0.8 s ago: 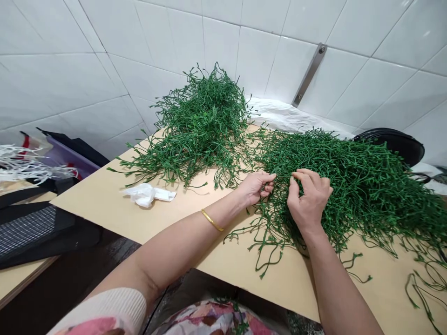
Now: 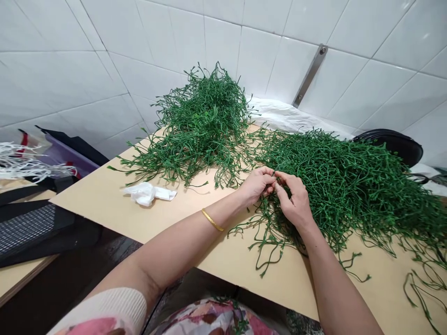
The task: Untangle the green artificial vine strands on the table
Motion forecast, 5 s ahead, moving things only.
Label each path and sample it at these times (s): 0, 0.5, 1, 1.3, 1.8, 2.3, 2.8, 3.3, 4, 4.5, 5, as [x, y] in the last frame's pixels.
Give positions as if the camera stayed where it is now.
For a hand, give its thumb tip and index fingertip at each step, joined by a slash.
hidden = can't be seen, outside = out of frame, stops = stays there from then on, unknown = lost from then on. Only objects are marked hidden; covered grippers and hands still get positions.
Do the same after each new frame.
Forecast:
green artificial vine strand: [257, 216] [259, 213] [260, 214] [257, 213] [259, 217] [262, 216] [259, 211] [258, 210] [264, 205] [257, 213] [260, 215]
left hand: [279, 181]/[274, 175] [283, 179]/[274, 172] [285, 181]/[279, 183] [282, 185]/[277, 186] [290, 189]/[277, 186] [290, 189]/[280, 188] [289, 183]/[278, 186] [292, 187]/[280, 185] [293, 169]/[288, 171] [289, 174]/[285, 179] [292, 182]/[285, 187]
right hand: [278, 185]/[275, 174] [284, 181]/[278, 184] [285, 181]/[283, 187] [282, 182]/[284, 191] [291, 182]/[294, 197] [292, 181]/[294, 196] [282, 181]/[285, 197] [289, 182]/[291, 202] [303, 175]/[300, 177] [289, 179]/[278, 189] [300, 175]/[295, 185]

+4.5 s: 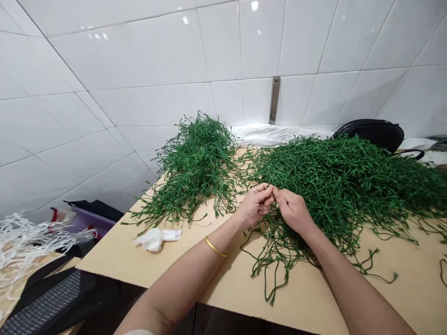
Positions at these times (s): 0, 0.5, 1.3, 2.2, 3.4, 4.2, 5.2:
green artificial vine strand: [257, 233] [261, 234] [240, 211] [262, 222] [274, 242] stops
left hand: [274, 188]/[274, 193] [279, 195]/[278, 200] [236, 165]/[233, 171] [255, 170]/[248, 171] [277, 187]/[275, 195] [279, 200]/[275, 198] [273, 192]/[271, 196]
right hand: [276, 192]/[272, 203] [286, 185]/[286, 195] [263, 279]/[258, 251] [271, 194]/[269, 181] [280, 193]/[280, 193] [280, 197]/[279, 190] [279, 197]/[280, 194]

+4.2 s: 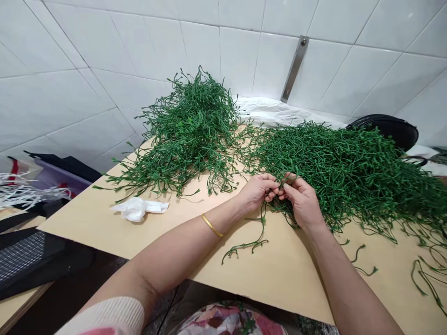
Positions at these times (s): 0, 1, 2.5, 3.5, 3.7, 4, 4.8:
green artificial vine strand: [263, 228] [264, 228] [259, 227] [273, 232] [278, 228] [267, 231] [265, 231]
left hand: [280, 187]/[276, 184] [274, 177]/[271, 181] [278, 179]/[272, 184] [278, 168]/[275, 175] [273, 166]/[271, 170] [281, 180]/[276, 180] [282, 180]/[276, 182]
right hand: [282, 184]/[281, 177] [282, 184]/[283, 181] [282, 186]/[278, 185] [290, 190]/[290, 209] [305, 182]/[298, 196] [282, 183]/[283, 181] [282, 181]/[281, 180]

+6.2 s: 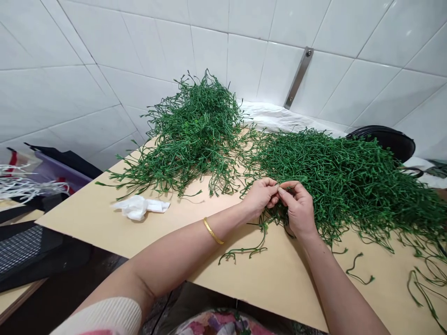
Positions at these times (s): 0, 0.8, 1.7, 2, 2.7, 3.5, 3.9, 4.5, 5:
left hand: [282, 187]/[277, 188] [280, 185]/[272, 184] [283, 188]/[275, 192] [279, 192]/[273, 187] [275, 178]/[272, 181] [277, 176]/[272, 175] [284, 185]/[279, 183] stops
right hand: [279, 188]/[282, 187] [285, 185]/[284, 183] [280, 188]/[282, 188] [275, 192]/[274, 192] [282, 185]/[286, 191] [286, 188]/[279, 195] [293, 183]/[288, 183] [288, 184]/[288, 193] [288, 183]/[286, 187]

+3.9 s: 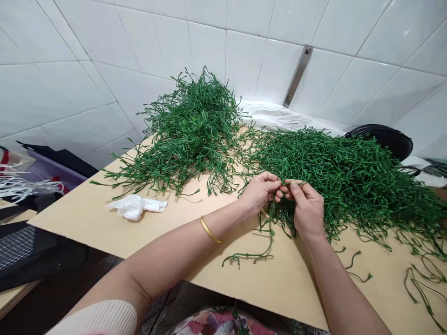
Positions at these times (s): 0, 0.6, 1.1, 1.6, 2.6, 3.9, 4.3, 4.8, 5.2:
green artificial vine strand: [270, 237] [264, 238] [264, 237] [270, 241] [267, 231] [254, 227] [255, 224] [259, 233] [253, 230]
left hand: [283, 184]/[278, 183] [285, 189]/[279, 187] [284, 186]/[278, 186] [284, 189]/[286, 187] [279, 175]/[268, 178] [279, 181]/[275, 183] [276, 173]/[268, 176] [284, 183]/[276, 181] [285, 188]/[279, 183]
right hand: [292, 182]/[287, 182] [287, 183]/[287, 193] [287, 183]/[285, 186] [295, 181]/[296, 189] [295, 181]/[302, 180] [292, 183]/[290, 183] [290, 183]/[302, 172] [286, 183]/[284, 180] [279, 188]/[278, 179]

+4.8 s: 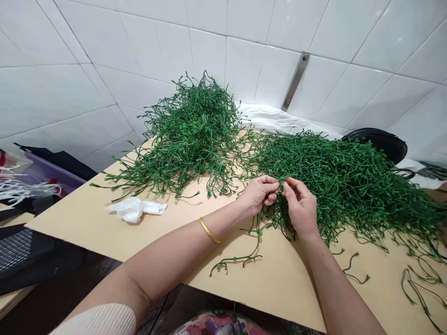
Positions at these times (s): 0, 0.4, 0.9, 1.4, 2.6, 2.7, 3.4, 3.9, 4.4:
green artificial vine strand: [258, 234] [252, 232] [251, 228] [253, 230] [249, 234] [250, 235] [259, 243] [251, 237] [271, 249]
left hand: [282, 185]/[275, 183] [284, 190]/[278, 185] [275, 179]/[269, 180] [278, 183]/[271, 183] [288, 186]/[281, 189] [285, 183]/[280, 189] [282, 186]/[280, 187] [287, 184]/[281, 184] [285, 188]/[280, 186]

